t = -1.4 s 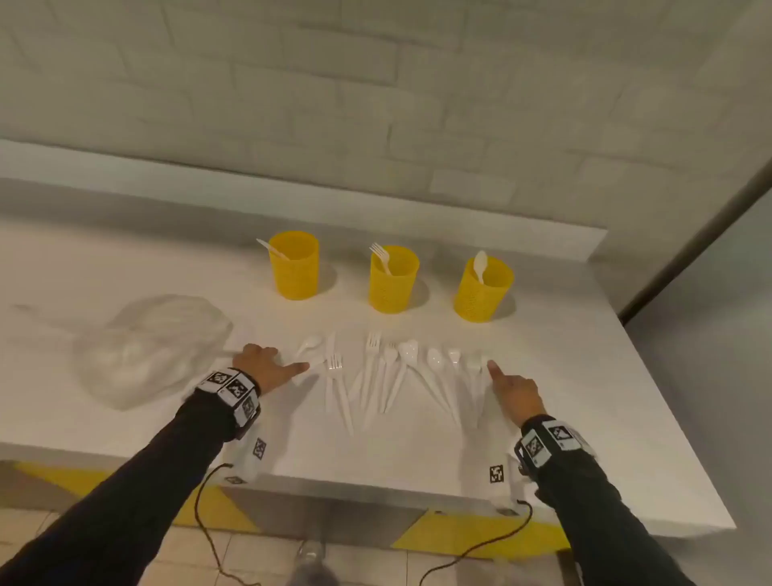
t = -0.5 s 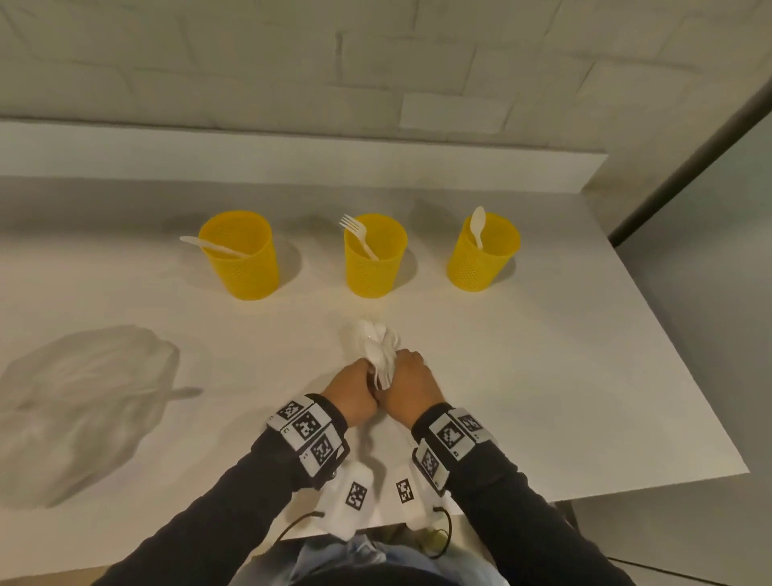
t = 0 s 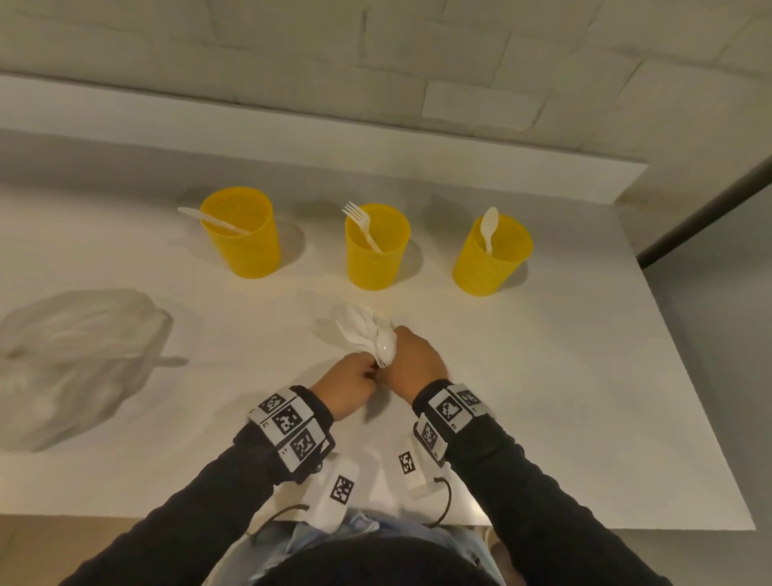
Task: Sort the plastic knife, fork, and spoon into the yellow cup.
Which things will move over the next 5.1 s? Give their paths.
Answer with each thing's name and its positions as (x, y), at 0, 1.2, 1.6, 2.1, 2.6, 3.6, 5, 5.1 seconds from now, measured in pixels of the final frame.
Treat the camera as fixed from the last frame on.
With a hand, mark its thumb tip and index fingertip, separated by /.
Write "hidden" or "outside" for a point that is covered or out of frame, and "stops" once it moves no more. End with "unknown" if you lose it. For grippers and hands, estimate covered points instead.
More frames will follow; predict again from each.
bunch of white plastic cutlery: (372, 337) (437, 290) (414, 267) (429, 175) (391, 222) (416, 258) (471, 265) (496, 270)
white plastic knife: hidden (280, 259) (208, 180) (225, 200) stops
pair of white plastic forks: hidden hidden hidden hidden hidden (377, 243) (386, 225) (386, 225)
left hand: (369, 378)/(389, 371) (291, 277)/(285, 267) (217, 184)/(198, 167) (332, 274)/(369, 293) (334, 251)/(371, 233) (389, 273)/(397, 257) (453, 257)/(452, 264) (460, 262)/(463, 268)
right hand: (373, 358)/(385, 344) (421, 312)/(426, 296) (380, 284)/(398, 260) (349, 182)/(361, 183) (329, 250)/(337, 246) (395, 255)/(382, 253) (452, 267)/(442, 261) (470, 273)/(459, 273)

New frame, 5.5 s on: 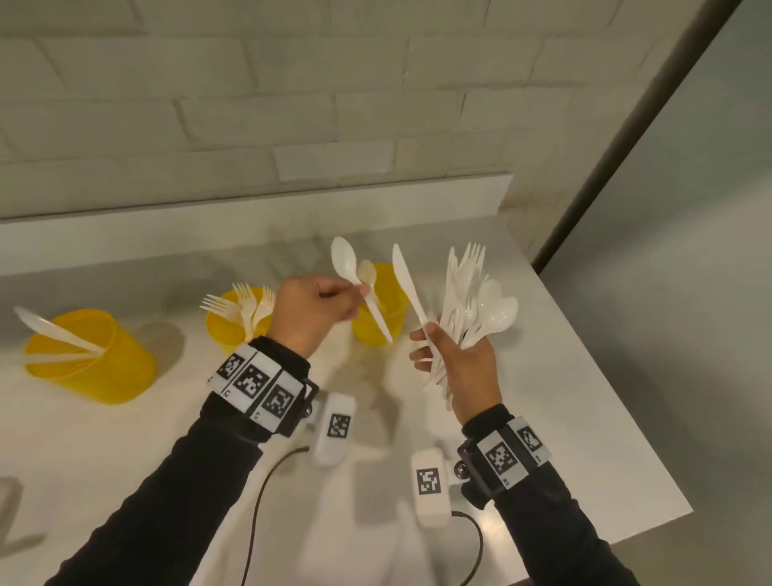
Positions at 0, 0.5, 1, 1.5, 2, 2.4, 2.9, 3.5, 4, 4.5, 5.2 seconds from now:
bunch of white plastic cutlery: (462, 317) (415, 318) (220, 358) (208, 351) (298, 346) (340, 326) (234, 350) (205, 353) (292, 351) (304, 341) (309, 332)
white plastic spoon: (359, 286) (381, 285) (399, 284) stops
white plastic knife: (413, 294) (370, 294) (58, 328) (37, 326) (62, 324) (62, 324) (62, 324) hidden hidden hidden hidden
white plastic fork: hidden hidden hidden hidden (257, 338) (180, 269) hidden hidden hidden hidden hidden
pair of white plastic knives: hidden hidden hidden hidden hidden (309, 315) (201, 350) (66, 327) (92, 320) stops
white plastic fork: hidden hidden hidden hidden hidden hidden hidden (169, 339) (191, 325) hidden hidden
pair of white plastic forks: hidden hidden hidden hidden hidden hidden hidden hidden (271, 343) (276, 340) (165, 289)
left hand: (366, 288)/(366, 290) (356, 318)/(357, 303) (56, 340)/(67, 326) (63, 331)/(37, 307) (264, 361)/(258, 355) (184, 272)/(168, 264) (198, 349)/(202, 351) (37, 331)/outside (193, 324)/(194, 326) (263, 345)/(256, 335) (171, 295)/(180, 300)
right hand: (430, 324)/(425, 324) (390, 328)/(379, 314) (195, 382)/(185, 381) (170, 386)/(183, 369) (265, 361)/(258, 369) (316, 336)/(310, 337) (202, 372)/(199, 376) (173, 377)/(171, 379) (260, 361)/(251, 367) (292, 341)/(269, 354) (290, 364)/(291, 371)

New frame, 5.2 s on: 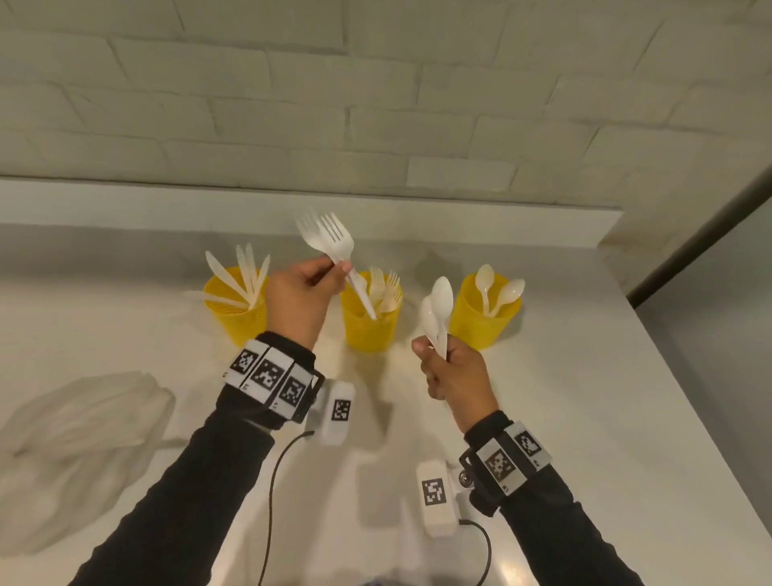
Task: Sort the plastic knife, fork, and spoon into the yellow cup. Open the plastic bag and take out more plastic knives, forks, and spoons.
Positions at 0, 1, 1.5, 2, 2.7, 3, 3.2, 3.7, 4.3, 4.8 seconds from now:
translucent plastic bag: (78, 457) (78, 457) (78, 457) (156, 450) (266, 441) (439, 440) (497, 452) (510, 440) (510, 446) (499, 448)

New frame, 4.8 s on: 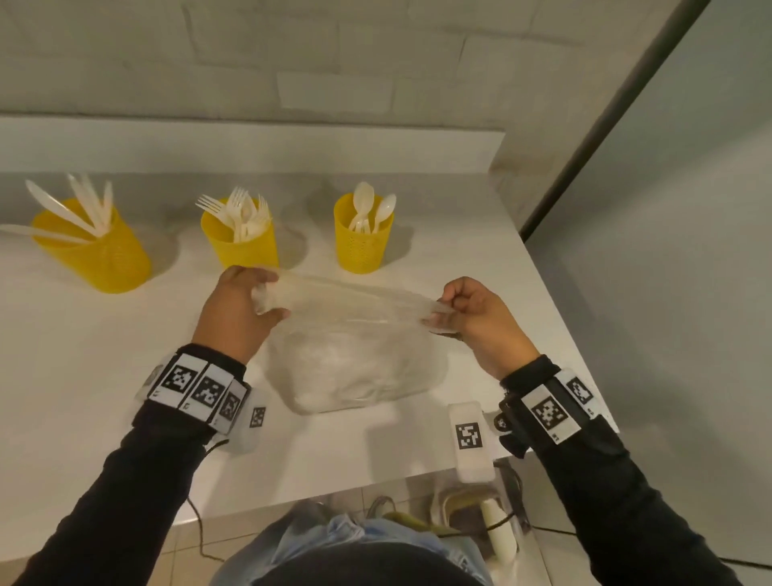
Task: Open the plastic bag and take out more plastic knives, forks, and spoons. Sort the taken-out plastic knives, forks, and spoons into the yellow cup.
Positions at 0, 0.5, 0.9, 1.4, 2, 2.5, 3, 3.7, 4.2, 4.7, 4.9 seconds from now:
translucent plastic bag: (353, 344) (326, 351) (323, 341) (327, 342) (315, 337) (330, 340) (325, 345) (340, 346) (325, 353) stops
left hand: (286, 313)/(278, 285) (267, 337)/(226, 270) (235, 296)/(249, 302) (248, 317)/(239, 306) (262, 338)/(252, 308) (266, 319)/(273, 326) (269, 351)/(266, 320) (244, 358)/(285, 339) (285, 364)/(272, 309) (277, 359)/(266, 307) (274, 358)/(266, 307)
right hand: (436, 323)/(443, 303) (377, 329)/(377, 319) (411, 293)/(404, 300) (410, 277)/(429, 262) (389, 306)/(382, 303) (387, 324)/(382, 323) (380, 339)/(376, 324) (410, 325)/(406, 303) (338, 358)/(341, 316) (340, 357)/(332, 314) (344, 347)/(338, 318)

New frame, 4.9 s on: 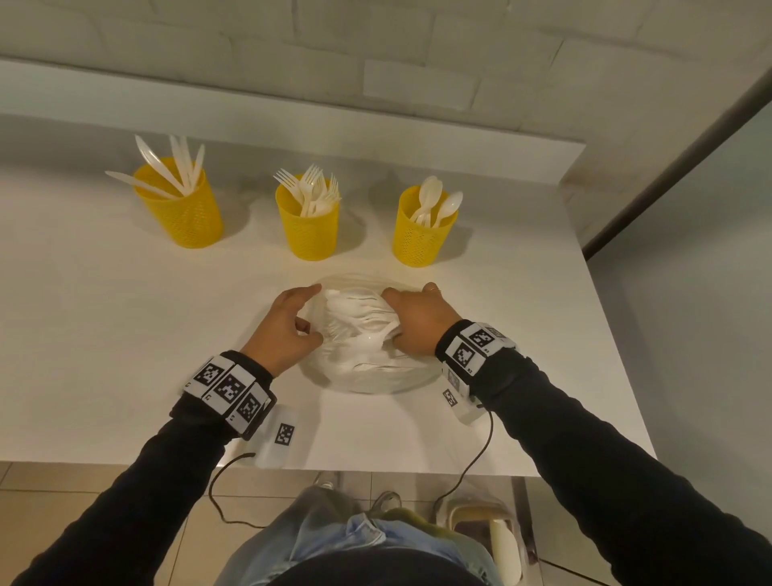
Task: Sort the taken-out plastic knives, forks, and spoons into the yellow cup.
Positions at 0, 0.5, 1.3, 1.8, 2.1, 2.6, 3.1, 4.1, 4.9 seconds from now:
translucent plastic bag: (368, 336) (398, 323) stops
bunch of white plastic forks and spoons: (364, 319) (415, 273) (256, 157) (202, 158) (192, 163) (195, 183) (357, 192) (349, 192) (334, 177)
few white plastic forks: hidden hidden hidden hidden hidden (177, 192) (232, 140) (306, 180) hidden
few white plastic forks: hidden hidden hidden hidden hidden hidden (326, 183) (254, 147) hidden
left hand: (321, 333)/(321, 283) (286, 303)/(297, 280) (218, 233)/(272, 253) (159, 193)/(198, 181) (149, 208)/(170, 196) (174, 188)/(180, 205) (226, 142)/(231, 140) (255, 142)/(260, 144) (311, 188)/(308, 189)
right hand: (388, 335)/(386, 306) (423, 311)/(415, 290) (210, 186)/(216, 178) (149, 210)/(154, 188) (145, 204)/(151, 198) (147, 190)/(158, 203) (320, 204)/(315, 202) (314, 199)/(306, 200) (284, 226)/(313, 195)

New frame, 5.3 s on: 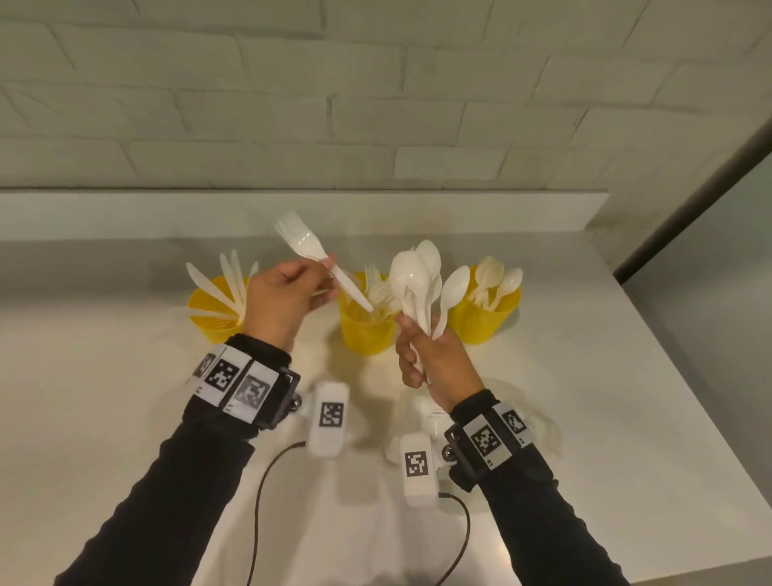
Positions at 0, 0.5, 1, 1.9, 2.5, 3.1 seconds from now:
bunch of white plastic forks and spoons: (423, 296) (419, 296) (440, 324) (610, 295) hidden hidden
left hand: (329, 260)/(335, 262) (368, 310)/(369, 308) (438, 342)/(436, 354) (505, 293)/(478, 271) unknown
right hand: (397, 317)/(397, 323) (399, 316)/(396, 327) (407, 356)/(402, 368) (587, 318)/(593, 326) unknown

